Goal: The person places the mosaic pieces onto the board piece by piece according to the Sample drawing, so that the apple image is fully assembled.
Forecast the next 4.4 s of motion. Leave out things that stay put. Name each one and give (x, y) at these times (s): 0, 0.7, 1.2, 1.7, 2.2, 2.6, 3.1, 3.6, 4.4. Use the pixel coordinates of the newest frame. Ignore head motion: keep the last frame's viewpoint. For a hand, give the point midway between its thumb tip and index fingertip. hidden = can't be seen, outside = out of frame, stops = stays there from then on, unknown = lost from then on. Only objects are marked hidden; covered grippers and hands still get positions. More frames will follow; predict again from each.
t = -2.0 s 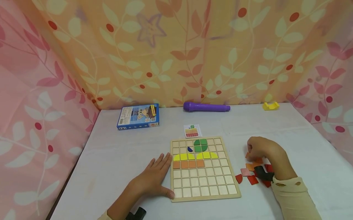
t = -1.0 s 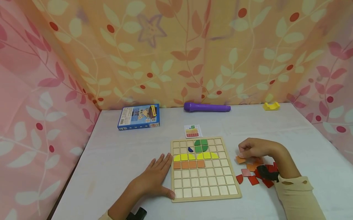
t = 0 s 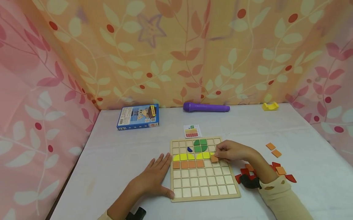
orange square tile: (215, 159) (208, 163) stops
orange square tile: (258, 160) (258, 160) (258, 160) (257, 160) (250, 158) (234, 158) (221, 160) (216, 163) (216, 163)
right hand: (218, 158) (213, 162) (246, 155) (257, 160) (251, 162) (235, 158) (223, 159) (217, 161) (212, 162)

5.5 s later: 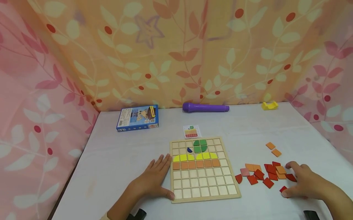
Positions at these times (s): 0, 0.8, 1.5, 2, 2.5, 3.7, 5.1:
orange square tile: (281, 170) (251, 156) (250, 153) (249, 154) (237, 160) (177, 174) (177, 174)
orange square tile: (249, 167) (235, 166) stops
orange square tile: (256, 168) (241, 163) stops
red square tile: (283, 190) (262, 183) stops
red quarter-circle tile: (291, 177) (258, 160) stops
red square tile: (276, 164) (245, 148) (243, 146) stops
red square tile: (270, 168) (241, 153) (238, 150) stops
red square tile: (268, 183) (248, 182) stops
red square tile: (259, 175) (248, 173) stops
right hand: (284, 182) (249, 162) (249, 156) (252, 158) (239, 161) (178, 171) (235, 169)

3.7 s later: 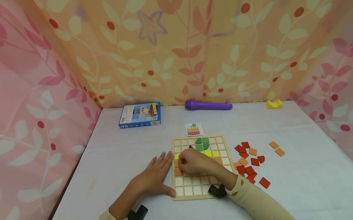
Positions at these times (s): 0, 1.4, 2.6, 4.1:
orange square tile: (237, 165) (237, 165) (235, 159) (187, 171)
right hand: (180, 169) (237, 168) (237, 161) (188, 171)

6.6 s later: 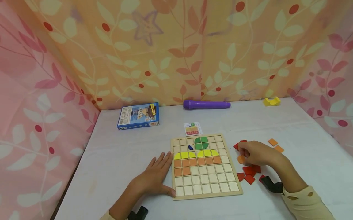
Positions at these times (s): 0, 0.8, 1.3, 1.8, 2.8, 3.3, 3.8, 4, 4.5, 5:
orange square tile: (242, 159) (238, 165) (232, 166) (211, 166) (210, 168) (202, 167) (195, 170) stops
right hand: (243, 162) (240, 165) (235, 163) (212, 164) (210, 170) (202, 169) (192, 172) (193, 173) (212, 159) (253, 150)

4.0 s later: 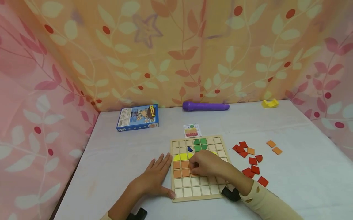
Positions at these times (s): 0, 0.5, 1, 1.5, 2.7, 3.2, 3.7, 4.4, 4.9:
orange square tile: (250, 151) (250, 151) (250, 151) (250, 151) (236, 155) (220, 162) (203, 169) stops
right hand: (192, 175) (211, 161) (252, 151) (251, 152) (237, 154) (220, 159) (202, 167) (202, 173) (214, 157)

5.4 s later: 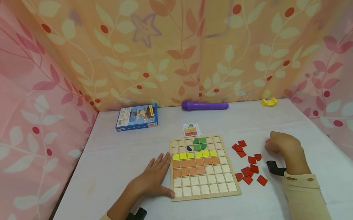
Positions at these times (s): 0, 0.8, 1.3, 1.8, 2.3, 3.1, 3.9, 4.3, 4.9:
orange square tile: (263, 144) (253, 146) (243, 153) (223, 161) (209, 167) (210, 170) stops
orange square tile: (271, 149) (263, 149) (263, 149) (263, 149) (263, 149) (263, 149) (262, 149) (263, 150) (260, 152)

